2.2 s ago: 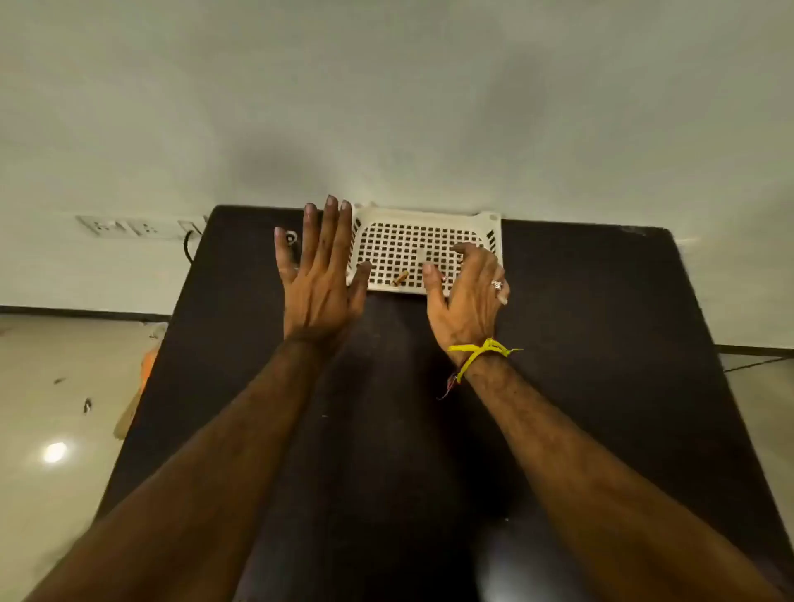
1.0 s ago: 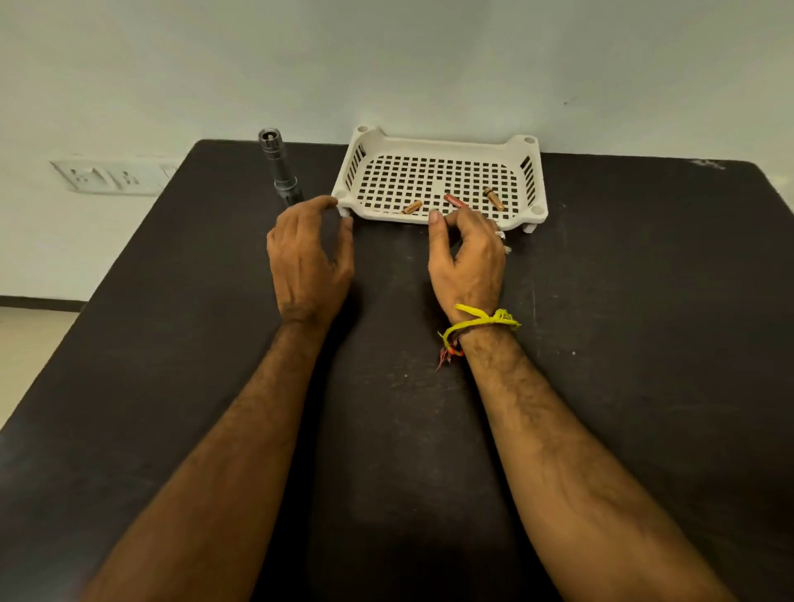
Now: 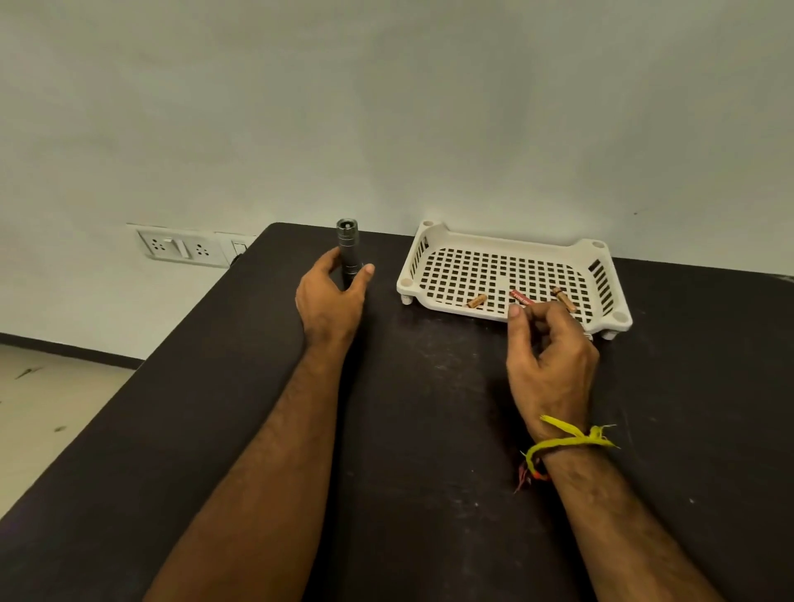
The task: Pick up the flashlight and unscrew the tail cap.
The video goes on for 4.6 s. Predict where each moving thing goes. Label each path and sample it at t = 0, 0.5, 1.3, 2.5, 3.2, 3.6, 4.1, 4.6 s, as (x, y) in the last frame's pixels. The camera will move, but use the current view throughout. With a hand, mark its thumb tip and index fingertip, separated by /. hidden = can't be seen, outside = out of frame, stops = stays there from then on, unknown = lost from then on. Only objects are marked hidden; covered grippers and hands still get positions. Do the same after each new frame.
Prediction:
silver flashlight body: (351, 254) (422, 316) (473, 366) (451, 347) stops
silver flashlight tail cap: (347, 227) (436, 282) (521, 360) (514, 350) (515, 354) (512, 351) (513, 357) (514, 358)
left hand: (368, 263)/(339, 246) (438, 338)/(419, 309) (481, 386)/(474, 350) (463, 369)/(448, 332) (464, 367)/(450, 335) stops
right hand: (515, 306)/(519, 323) (528, 310)/(527, 319) (512, 356)/(515, 345) (510, 351)/(507, 335) (504, 360)/(505, 338) (505, 355)/(506, 340) (503, 364)/(506, 341) (499, 368)/(507, 336)

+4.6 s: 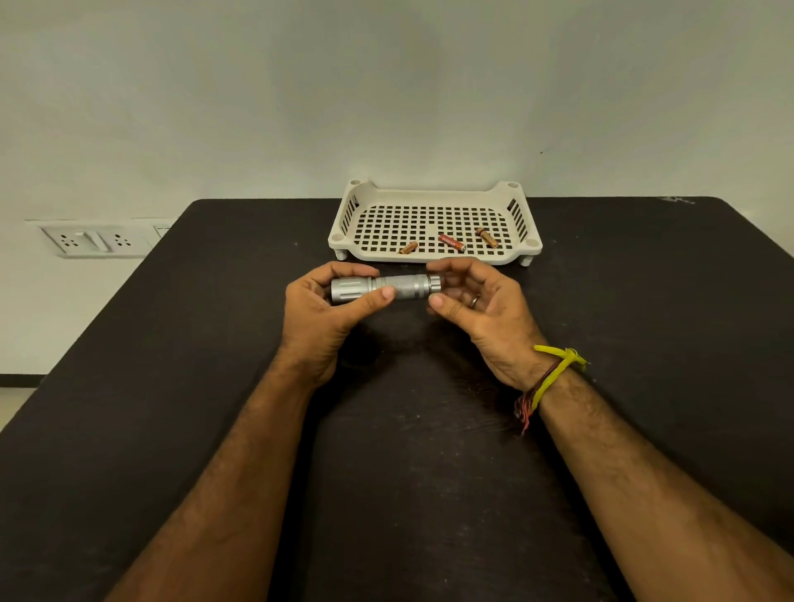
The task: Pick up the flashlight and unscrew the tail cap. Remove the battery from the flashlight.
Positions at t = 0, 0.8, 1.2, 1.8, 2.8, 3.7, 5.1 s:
silver flashlight body: (380, 288) (395, 298) (395, 295) (394, 284) (389, 284) (383, 274) (297, 276)
silver flashlight tail cap: (435, 283) (438, 276) (440, 271) (483, 255) hidden (508, 297) (508, 297)
left hand: (389, 296)/(374, 274) (412, 313)/(403, 284) (410, 309)/(402, 281) (403, 300)/(398, 272) (401, 303)/(391, 268) (392, 280)/(354, 236) (337, 255)/(262, 224)
right hand: (428, 299)/(430, 269) (434, 276)/(434, 258) (441, 285)/(434, 256) (467, 267)/(482, 239) (489, 255)/(492, 248) (428, 300)/(419, 281) (429, 295)/(437, 269)

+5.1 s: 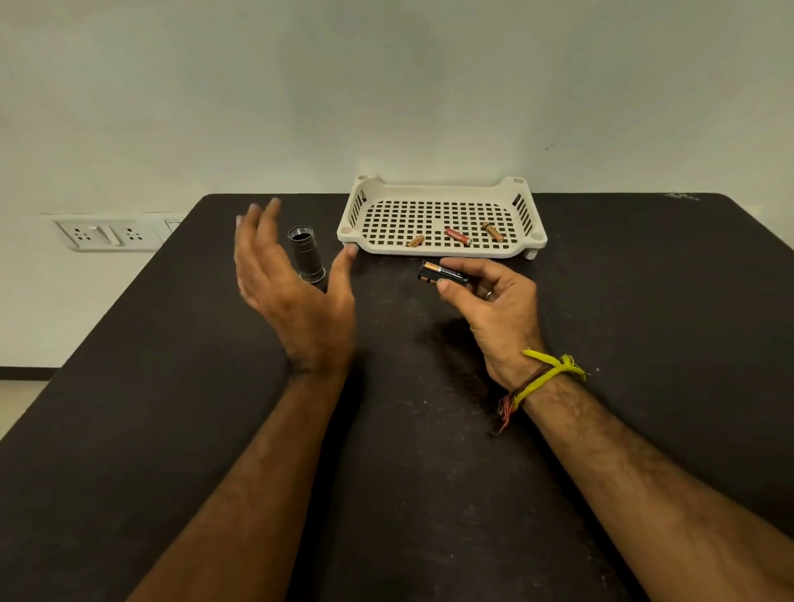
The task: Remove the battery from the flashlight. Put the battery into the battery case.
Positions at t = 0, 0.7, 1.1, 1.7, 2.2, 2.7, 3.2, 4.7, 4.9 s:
black battery holder: (444, 276) (403, 282) (412, 289) (417, 300) (387, 280) (389, 279) (397, 284) stops
black and copper battery: (444, 272) (404, 278) (416, 285) (429, 291) (440, 296) (424, 301) (421, 279) stops
left hand: (348, 245)/(276, 213) (396, 267)/(408, 252) (407, 277)/(418, 256) (412, 287)/(426, 269) (372, 266)/(385, 255) (378, 266)/(389, 252) (394, 268)/(406, 256) (403, 276)/(409, 263) (408, 277)/(405, 262)
right hand: (437, 285)/(445, 259) (411, 300)/(413, 274) (422, 297)/(424, 272) (431, 293)/(447, 289) (447, 281)/(449, 270) (422, 304)/(417, 288) (447, 276)/(439, 264) (434, 288)/(422, 270) (424, 304)/(416, 285)

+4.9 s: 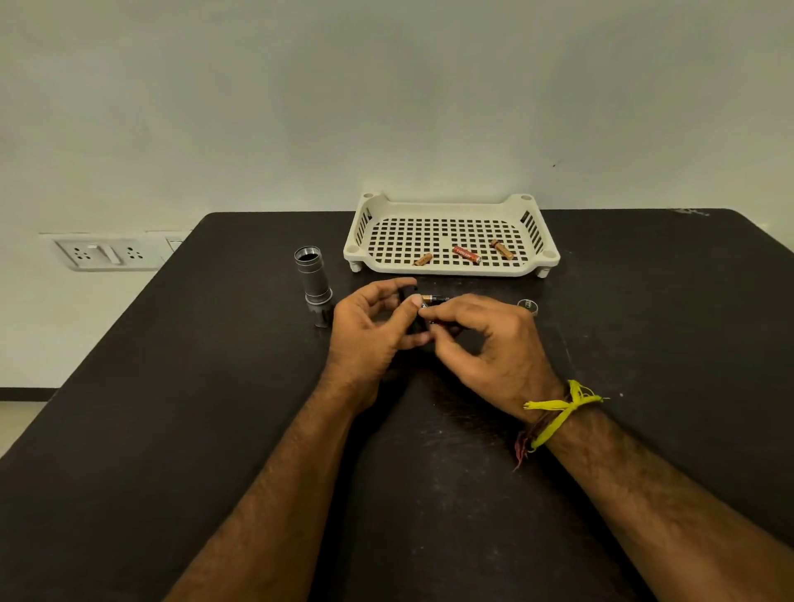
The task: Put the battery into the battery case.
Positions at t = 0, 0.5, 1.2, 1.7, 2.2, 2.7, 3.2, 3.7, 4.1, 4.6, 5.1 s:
black battery holder: (412, 309) (396, 303) (421, 310) (423, 310) (424, 314) (426, 319) (425, 317) (429, 321) (402, 301) stops
black and copper battery: (424, 318) (442, 317) hidden hidden hidden hidden hidden hidden (436, 307) stops
black and copper battery: hidden hidden (424, 309) (429, 314) (430, 319) (432, 321) (431, 314) (435, 324) (482, 288) (452, 322) (448, 321)
left hand: (418, 298)/(415, 282) (384, 290)/(395, 272) (413, 293)/(425, 278) (421, 303)/(430, 279) (425, 304)/(435, 279) (428, 310)/(436, 286) (425, 306)/(435, 284) (427, 312)/(437, 288) (393, 289)/(402, 272) (406, 293)/(400, 268) (405, 294)/(397, 269)
right hand: (436, 326)/(428, 306) (445, 322)/(440, 311) (441, 304)/(440, 291) (435, 310)/(434, 290) (435, 309)/(440, 294) (435, 307)/(443, 305) (429, 313)/(439, 298) (435, 310)/(450, 305) (483, 284)/(495, 270) (445, 331)/(439, 318) (474, 303)/(458, 294)

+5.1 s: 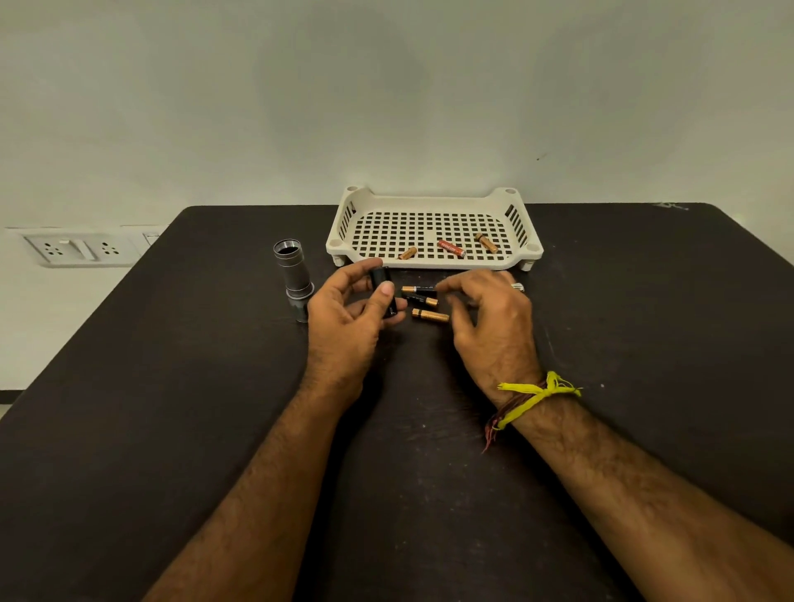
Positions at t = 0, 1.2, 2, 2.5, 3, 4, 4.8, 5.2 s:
black battery holder: (383, 292) (384, 287) (384, 286) (389, 289) (407, 295) (410, 298) (394, 288) (390, 287)
copper-colored battery: (408, 253) hidden (402, 254) (420, 245) (439, 274) (417, 288) (400, 283) (390, 283)
left hand: (388, 288)/(380, 262) (383, 284)/(378, 256) (384, 283)/(379, 255) (388, 284)/(389, 255) (405, 293)/(404, 267) (407, 296)/(408, 266) (403, 286)/(392, 256) (406, 286)/(392, 255)
right hand: (457, 297)/(441, 287) (412, 242)/(409, 240) (403, 253)/(406, 237) (423, 258)/(417, 231) (445, 269)/(454, 256) (429, 278)/(436, 273) (450, 273)/(444, 271) (441, 241)/(444, 241)

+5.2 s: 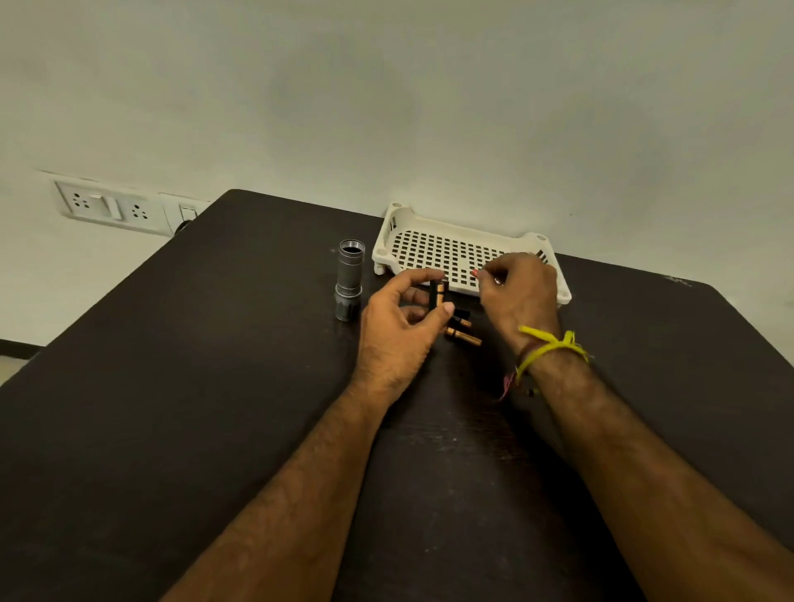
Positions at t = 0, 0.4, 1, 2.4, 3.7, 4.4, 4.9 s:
copper-colored battery: (440, 299) (427, 290) hidden hidden hidden (445, 311) (442, 310)
red battery: (480, 274) (480, 279) (481, 289) (451, 315) (440, 300) hidden hidden
copper-colored battery: (527, 279) (527, 279) (527, 279) (527, 279) hidden (480, 282) (473, 286)
left hand: (453, 305)/(446, 274) (432, 300)/(436, 265) (433, 303)/(443, 280) (441, 308)/(446, 281) (445, 309)/(449, 279) (434, 304)/(448, 284) (437, 304)/(445, 282)
right hand: (483, 270)/(484, 271) (482, 266)/(494, 255) (478, 292)/(485, 278) (458, 298)/(465, 291) (517, 266)/(523, 256) (480, 290)/(480, 270) (472, 286)/(483, 267)

